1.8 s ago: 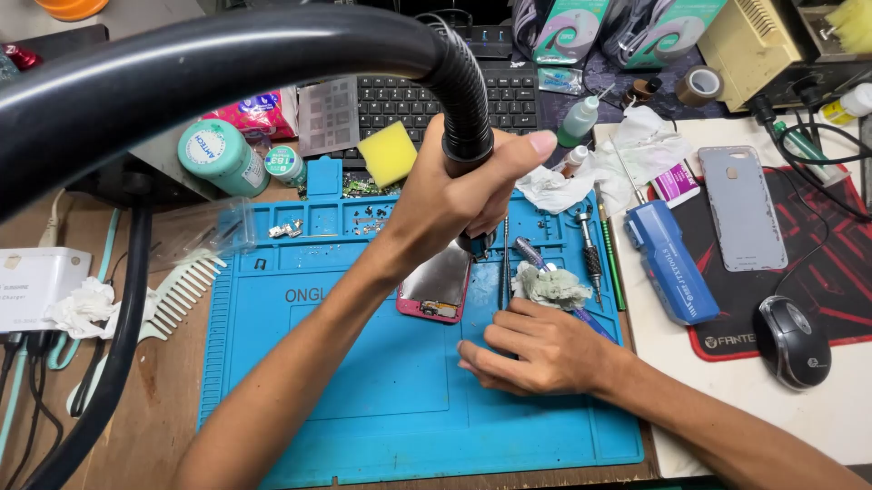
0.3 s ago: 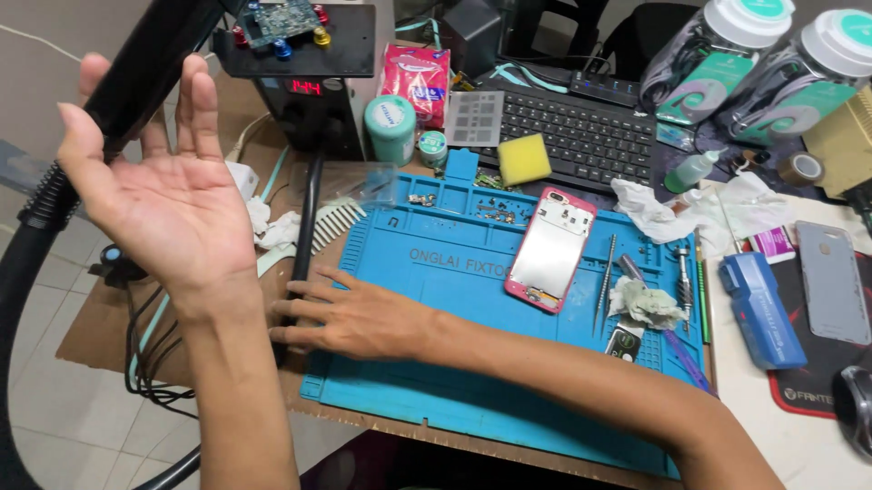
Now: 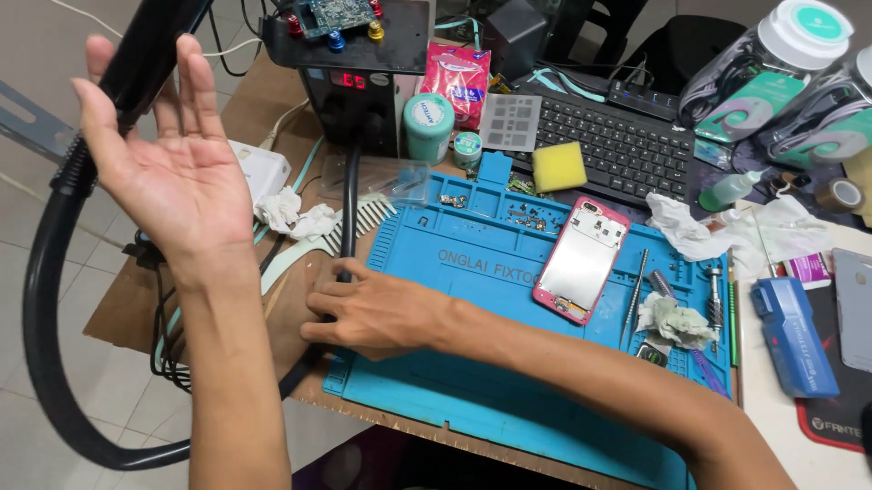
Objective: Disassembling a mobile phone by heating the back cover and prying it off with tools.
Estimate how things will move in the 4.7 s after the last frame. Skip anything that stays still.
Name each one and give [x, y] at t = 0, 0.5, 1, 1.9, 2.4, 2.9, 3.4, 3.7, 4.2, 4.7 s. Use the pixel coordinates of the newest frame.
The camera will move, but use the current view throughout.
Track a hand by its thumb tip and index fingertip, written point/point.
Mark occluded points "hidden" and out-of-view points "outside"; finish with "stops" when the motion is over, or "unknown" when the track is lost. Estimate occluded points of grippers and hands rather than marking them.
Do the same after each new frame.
black hot air gun with hose: [134, 65] [250, 65] [266, 76] [288, 102] stops
pink phone frame: [580, 260] [580, 260] [580, 260] [580, 260] [593, 261] [597, 262] [627, 232] [638, 217] [652, 199] [659, 200]
blue rotary tool with metal rod: [794, 336] [794, 336] [794, 336] [794, 336] [794, 336] [792, 319] [795, 296] [825, 281] [745, 291] [724, 297]
left hand: [81, 92]/[97, 44] [225, 102]/[225, 79] [234, 98]/[287, 104] [568, 238]/[560, 223] [596, 257]/[589, 200] [613, 245]/[590, 228] [614, 228]/[608, 214] [624, 204]/[623, 183] [645, 222]/[639, 194] [648, 221]/[649, 196]
right hand: [333, 326]/[325, 329] [387, 388]/[399, 325] [388, 388]/[398, 326] [529, 349]/[536, 341] [711, 300]/[675, 285] [758, 299]/[820, 295] [771, 296]/[808, 263] [793, 277]/[837, 237] [719, 297]/[749, 259] [700, 301]/[726, 268]

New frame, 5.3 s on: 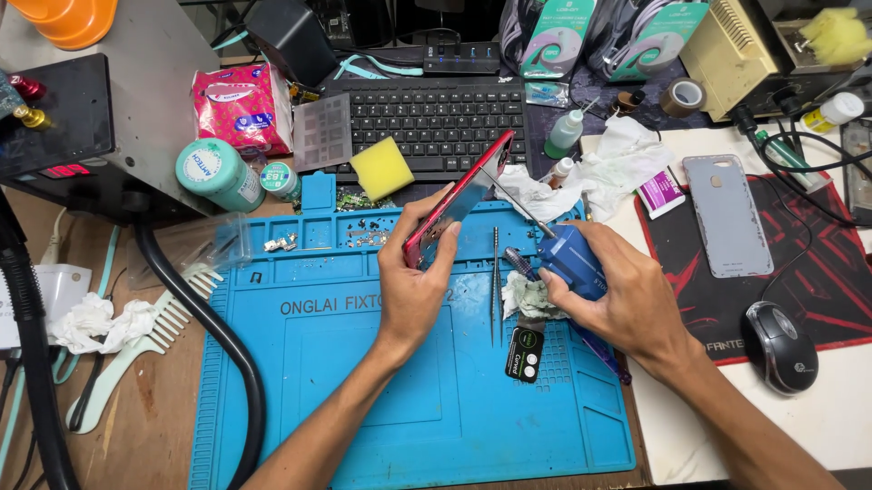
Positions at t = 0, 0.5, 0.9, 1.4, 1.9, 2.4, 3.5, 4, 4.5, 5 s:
blue rotary tool with metal rod: [572, 261] [573, 262] [567, 269] [565, 271] [563, 273] [563, 276] [557, 281] stops
right hand: [545, 276]/[566, 230] [546, 275]/[564, 228] [540, 287]/[558, 236] [539, 290]/[554, 237] [537, 293]/[551, 240] [536, 294]/[547, 242] [531, 302]/[544, 247] stops

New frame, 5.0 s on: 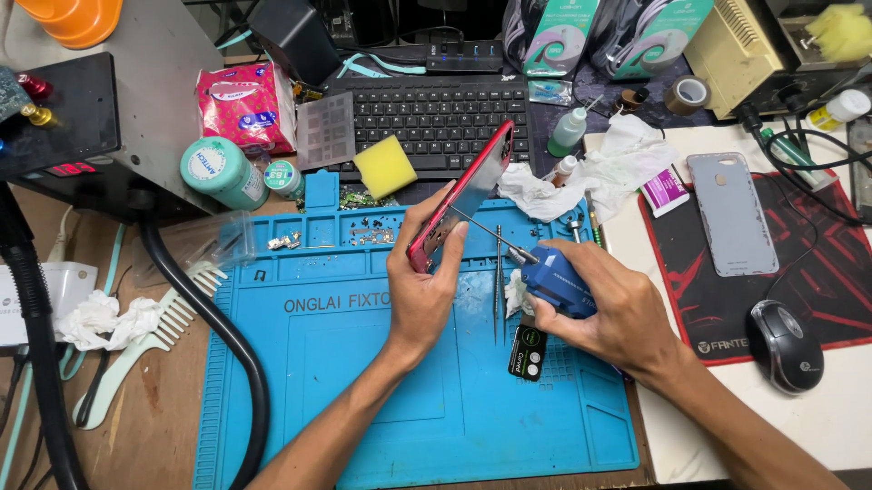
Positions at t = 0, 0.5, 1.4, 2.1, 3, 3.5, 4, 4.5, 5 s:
pink phone frame: [462, 195] [460, 194] [461, 194] [461, 193] [460, 198] [478, 205] [486, 211] stops
left hand: [462, 226]/[452, 191] [460, 226]/[451, 191] [461, 229]/[452, 192] [458, 225]/[450, 187] [460, 225]/[450, 190] [471, 230]/[475, 194] [467, 240]/[478, 204] [445, 249]/[463, 224] [439, 242]/[456, 224]

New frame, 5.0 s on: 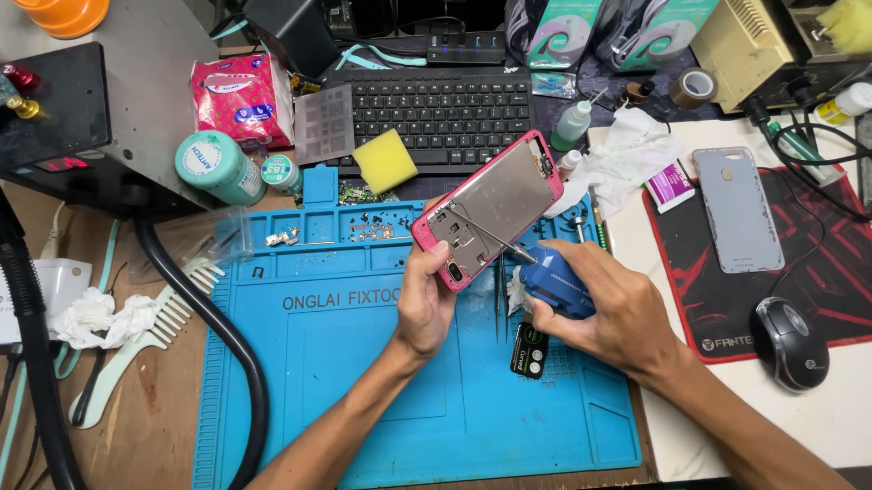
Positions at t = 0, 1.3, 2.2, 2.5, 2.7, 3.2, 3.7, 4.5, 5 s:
pink phone frame: [488, 210] [487, 207] [487, 205] [477, 192] [473, 186] [473, 185] [471, 185] [473, 201] [472, 196]
blue rotary tool with metal rod: [557, 282] [557, 281] [556, 285] [574, 275] [566, 284] [564, 290] [567, 288] [604, 272] [600, 274]
left hand: [441, 242]/[459, 223] [453, 249]/[454, 184] [451, 253]/[475, 188] [452, 247]/[469, 181] [455, 238]/[465, 178] [457, 237]/[464, 180] [453, 231]/[460, 180] [434, 219]/[445, 191] [414, 205]/[440, 179]
right hand: [525, 299]/[537, 243] [526, 298]/[538, 244] [526, 302]/[536, 248] [539, 292]/[554, 236] [532, 303]/[545, 247] [532, 311]/[541, 255] [535, 309]/[545, 252] [601, 247]/[570, 219] [596, 255]/[564, 222]

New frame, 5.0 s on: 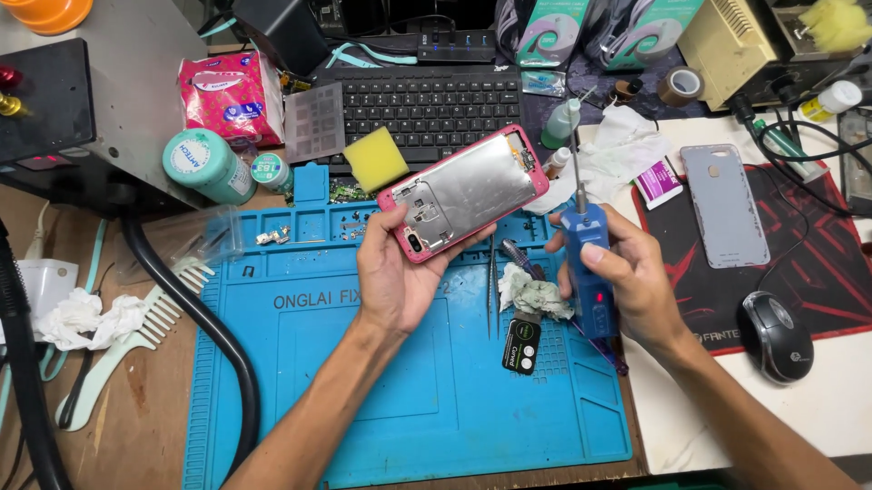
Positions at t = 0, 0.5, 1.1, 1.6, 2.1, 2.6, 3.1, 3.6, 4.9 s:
pink phone frame: [463, 193] [458, 188] [458, 184] [458, 186] [464, 190] [460, 190] [469, 200] [453, 185] [418, 237]
blue rotary tool with metal rod: [590, 269] [555, 273] [553, 273] [552, 275] [554, 274] [557, 277] [548, 282] [542, 290] [589, 246]
left hand: [405, 202]/[431, 176] [393, 197]/[429, 172] [391, 198]/[427, 169] [391, 195]/[429, 171] [394, 200]/[427, 182] [394, 201]/[420, 185] [400, 195]/[430, 187] [392, 188]/[427, 174] [407, 179]/[401, 185]
right hand: [585, 251]/[555, 218] [529, 295]/[536, 241] [523, 296]/[533, 240] [524, 298]/[531, 246] [526, 297]/[534, 242] [529, 302]/[536, 245] [528, 304]/[529, 250] [517, 315]/[517, 259] [562, 265]/[576, 216]

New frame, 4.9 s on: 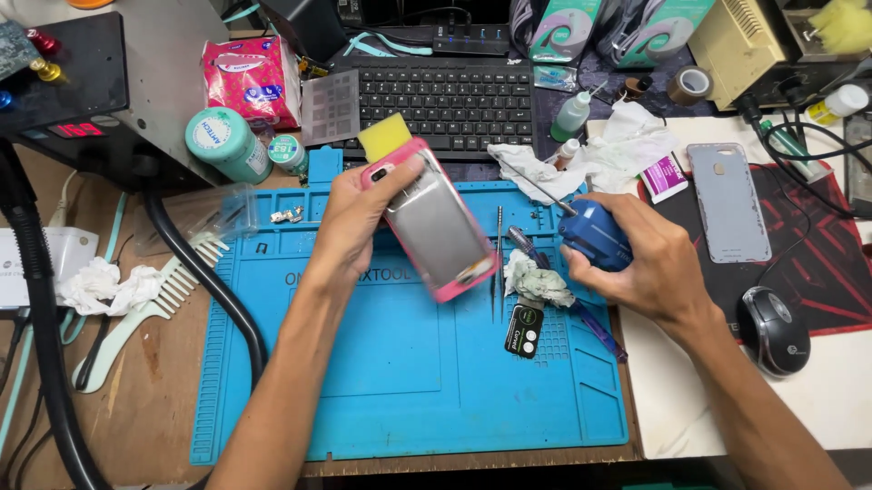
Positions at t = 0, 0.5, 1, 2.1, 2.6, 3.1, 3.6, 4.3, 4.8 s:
pink phone frame: [429, 220] [457, 253] [464, 257] stops
blue rotary tool with metal rod: [595, 235] [599, 239] [599, 239] [586, 251] [583, 252] [579, 252] [592, 254] stops
left hand: [421, 164]/[414, 171] [466, 193]/[438, 187] [479, 185]/[485, 168] [462, 197]/[471, 200] [458, 200]/[465, 207] [457, 196]/[460, 203] [465, 222]/[464, 219] [396, 182]/[386, 197] [394, 200]/[361, 212]
right hand: [568, 253]/[584, 207] [570, 257]/[585, 207] [572, 258]/[587, 209] [561, 276]/[571, 220] [561, 275]/[568, 220] [555, 272]/[569, 216] [571, 279]/[571, 225] [569, 278]/[567, 224] [565, 275]/[568, 221]

